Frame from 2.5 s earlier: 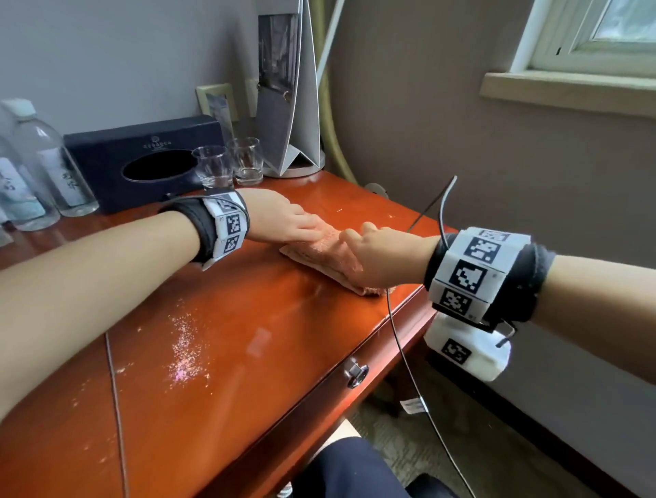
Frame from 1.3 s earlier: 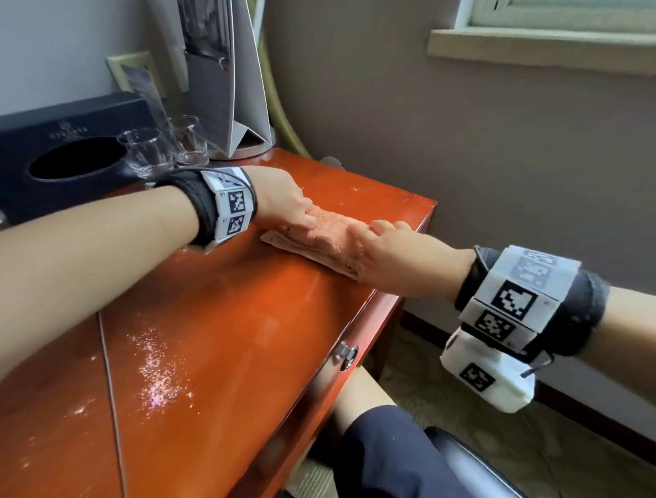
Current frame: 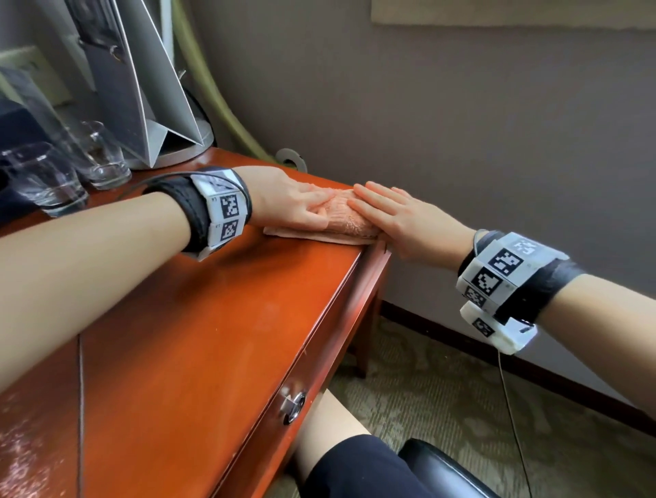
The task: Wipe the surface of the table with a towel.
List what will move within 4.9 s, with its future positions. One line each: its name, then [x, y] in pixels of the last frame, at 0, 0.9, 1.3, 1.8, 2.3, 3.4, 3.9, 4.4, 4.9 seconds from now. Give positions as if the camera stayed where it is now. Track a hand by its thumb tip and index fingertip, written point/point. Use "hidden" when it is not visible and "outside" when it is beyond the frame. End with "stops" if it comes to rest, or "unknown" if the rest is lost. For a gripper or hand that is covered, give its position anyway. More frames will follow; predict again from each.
orange towel: [334, 218] [335, 213] [334, 204] [331, 192] [318, 219] [302, 191] [295, 181] [287, 192] [258, 217]
left hand: [293, 215]/[325, 218] [301, 221]/[330, 215] [301, 207]/[331, 202] [294, 197]/[319, 198] [284, 226]/[315, 222] [262, 191]/[298, 192] [266, 184]/[301, 175] [254, 184]/[283, 181] [214, 218]/[247, 216]
right hand: [391, 243]/[357, 204] [369, 224]/[339, 200] [365, 214]/[335, 202] [355, 201]/[330, 192] [344, 232]/[317, 218] [327, 196]/[299, 191] [319, 182]/[299, 174] [319, 202]/[291, 191] [283, 234]/[265, 218]

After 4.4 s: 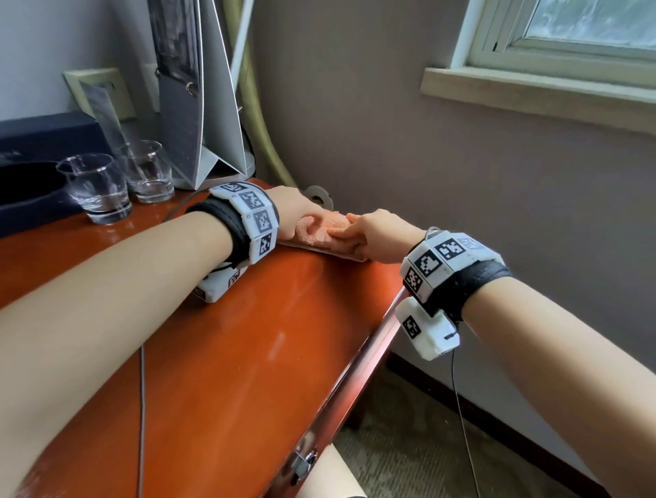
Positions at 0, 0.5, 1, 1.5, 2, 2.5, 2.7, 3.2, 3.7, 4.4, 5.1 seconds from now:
orange towel: [322, 234] [293, 256] [288, 256] [287, 244] [278, 240] [277, 228] [271, 222] [262, 208] [253, 187] [253, 186] [238, 212]
left hand: [293, 223]/[319, 222] [251, 250]/[281, 252] [239, 260]/[282, 253] [243, 256]/[281, 250] [234, 243]/[274, 243] [226, 233]/[237, 254] [211, 234]/[223, 246] [238, 208]/[260, 213] [223, 192]/[234, 213] [221, 184]/[248, 197] [179, 229]/[231, 223]
right hand: [352, 249]/[326, 234] [315, 277]/[298, 257] [330, 271]/[292, 252] [326, 248]/[290, 239] [322, 251]/[309, 253] [304, 211]/[301, 236] [319, 229]/[294, 225] [315, 214]/[283, 211] [288, 180]/[257, 178] [267, 184]/[275, 191] [269, 203]/[252, 215]

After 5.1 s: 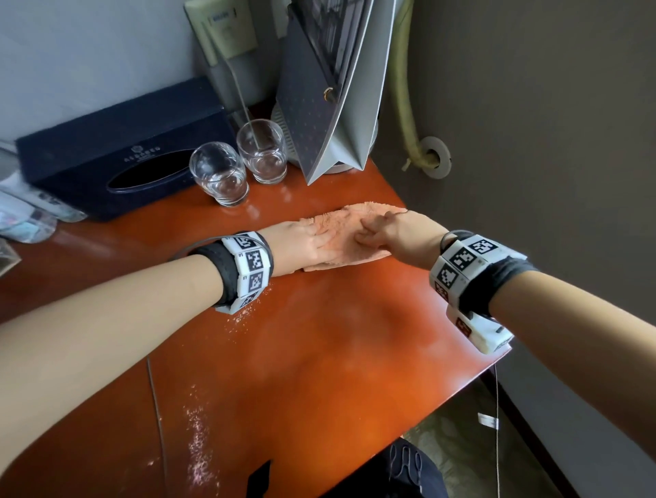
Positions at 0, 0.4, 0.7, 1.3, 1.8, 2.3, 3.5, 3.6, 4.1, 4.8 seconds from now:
orange towel: [344, 235] [334, 244] [330, 232] [313, 212] [317, 228] [316, 254] [324, 207] [325, 208] [314, 237] [295, 254]
left hand: [289, 251]/[335, 246] [283, 278]/[319, 266] [285, 245]/[334, 251] [262, 224]/[317, 218] [263, 250]/[319, 240] [272, 271]/[317, 271] [288, 218]/[329, 216] [288, 220]/[328, 217] [271, 251]/[315, 251] [251, 268]/[297, 267]
right hand: [377, 234]/[357, 233] [370, 247]/[352, 211] [366, 223]/[335, 197] [347, 199]/[318, 173] [352, 228]/[324, 198] [359, 254]/[328, 220] [369, 206]/[334, 175] [367, 210]/[335, 177] [357, 244]/[326, 208] [343, 257]/[309, 220]

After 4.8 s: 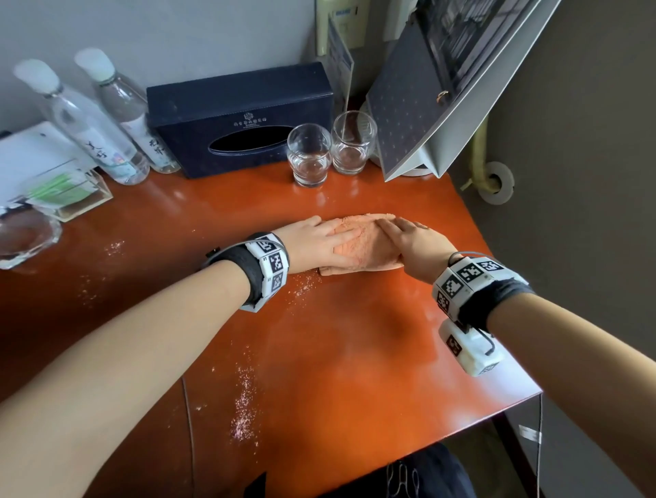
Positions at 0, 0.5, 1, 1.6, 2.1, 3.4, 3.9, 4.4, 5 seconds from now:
orange towel: [362, 243] [325, 216] [324, 214] [332, 237] [322, 219] [331, 251] [338, 273] [340, 274] [244, 217]
left hand: [321, 248]/[363, 256] [282, 227]/[325, 228] [285, 231]/[324, 222] [295, 261]/[323, 255] [279, 241]/[326, 228] [285, 277]/[330, 263] [289, 298]/[336, 287] [281, 282]/[337, 279] [176, 233]/[234, 212]
right hand: [406, 256]/[380, 214] [370, 220]/[341, 182] [362, 217]/[333, 182] [368, 242]/[340, 211] [362, 205]/[336, 179] [372, 251]/[349, 226] [380, 273]/[356, 248] [377, 257]/[351, 236] [286, 203]/[247, 178]

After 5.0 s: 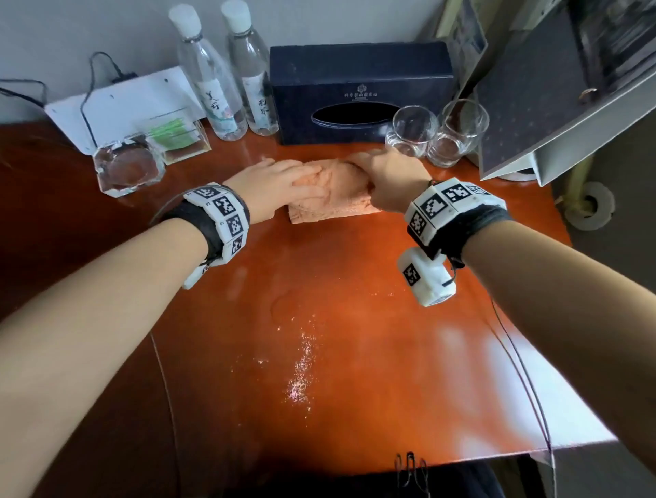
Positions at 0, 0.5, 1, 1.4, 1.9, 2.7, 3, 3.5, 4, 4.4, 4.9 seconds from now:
orange towel: [333, 189] [312, 175] [313, 178] [328, 205] [345, 238] [371, 278] [373, 275] [382, 277] [402, 288] [392, 288] [414, 293]
left hand: [268, 193]/[324, 183] [261, 178]/[311, 165] [286, 197]/[312, 167] [300, 222]/[327, 197] [307, 245]/[344, 232] [336, 297]/[373, 273] [322, 293]/[363, 296] [336, 303]/[370, 306] [379, 342]/[419, 315] [372, 314]/[370, 283] [404, 339]/[397, 302]
right hand: [379, 183]/[345, 151] [355, 171]/[330, 141] [353, 180]/[331, 152] [369, 205]/[340, 173] [389, 240]/[355, 203] [416, 278]/[378, 234] [400, 280]/[362, 248] [409, 276]/[366, 255] [437, 290]/[383, 269] [413, 272]/[405, 234] [430, 280]/[405, 251]

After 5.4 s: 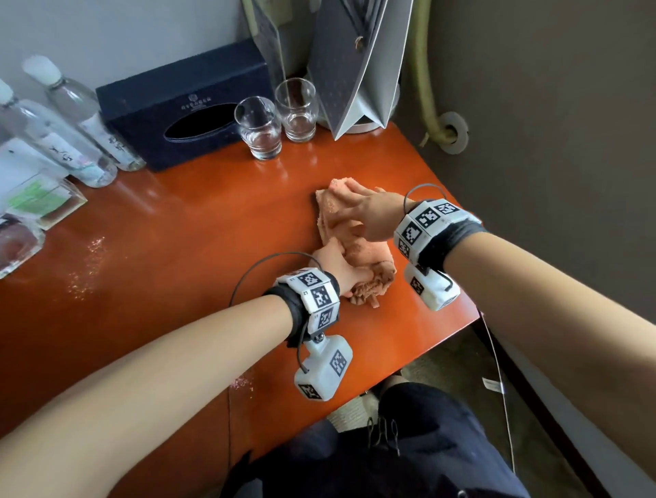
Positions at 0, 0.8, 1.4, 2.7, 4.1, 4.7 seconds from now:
orange towel: [355, 241] [353, 231] [382, 227] [462, 216] [430, 235] [413, 246]
left hand: [374, 271]/[350, 257] [342, 232]/[344, 180] [367, 239]/[377, 180] [447, 225]/[468, 170] [418, 243]/[417, 207] [401, 265]/[402, 234]
right hand: [357, 226]/[323, 219] [351, 252]/[359, 219] [378, 257]/[382, 252] [466, 240]/[471, 198] [458, 258]/[435, 229] [445, 271]/[415, 238]

